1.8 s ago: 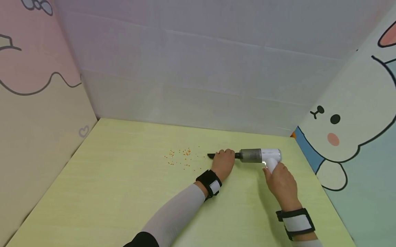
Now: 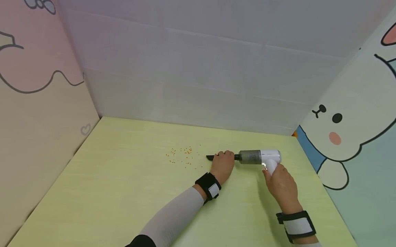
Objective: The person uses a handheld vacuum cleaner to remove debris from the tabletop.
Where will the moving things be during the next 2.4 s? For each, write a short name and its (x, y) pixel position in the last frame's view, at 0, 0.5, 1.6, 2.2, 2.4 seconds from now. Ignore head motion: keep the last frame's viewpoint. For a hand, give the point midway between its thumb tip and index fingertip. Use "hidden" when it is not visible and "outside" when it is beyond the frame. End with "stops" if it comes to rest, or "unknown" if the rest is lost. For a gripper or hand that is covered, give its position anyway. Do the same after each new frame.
left hand: (230, 158) (229, 159) (227, 164) stops

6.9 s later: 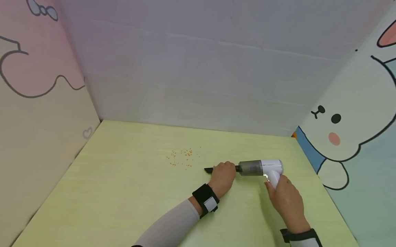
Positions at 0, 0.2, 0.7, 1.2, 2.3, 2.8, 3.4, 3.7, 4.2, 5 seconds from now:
white handheld vacuum cleaner: (255, 167) (257, 168) (252, 165) (245, 164) (241, 162) (240, 162) (242, 161) (243, 161) stops
left hand: (228, 171) (230, 171) (227, 169) (220, 169) (217, 167) (215, 167) (218, 166) (218, 165) (219, 163) (219, 162)
right hand: (273, 184) (275, 184) (271, 180) (263, 178) (258, 176) (257, 175) (260, 175) stops

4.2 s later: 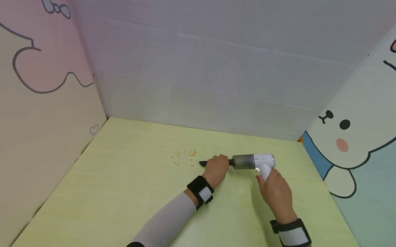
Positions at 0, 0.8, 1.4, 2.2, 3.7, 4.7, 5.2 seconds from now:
white handheld vacuum cleaner: (248, 162) (248, 160) (253, 161) (252, 159) (250, 156) stops
left hand: (223, 165) (223, 163) (227, 164) (227, 161) (225, 158) (228, 157) (228, 155)

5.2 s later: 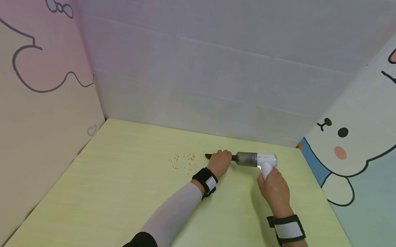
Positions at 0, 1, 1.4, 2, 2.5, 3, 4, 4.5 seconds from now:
white handheld vacuum cleaner: (251, 159) (251, 158) (251, 157) (249, 158) (249, 162) (247, 163) stops
left hand: (227, 159) (227, 157) (227, 156) (225, 157) (224, 162) (222, 163) (220, 165) (220, 166)

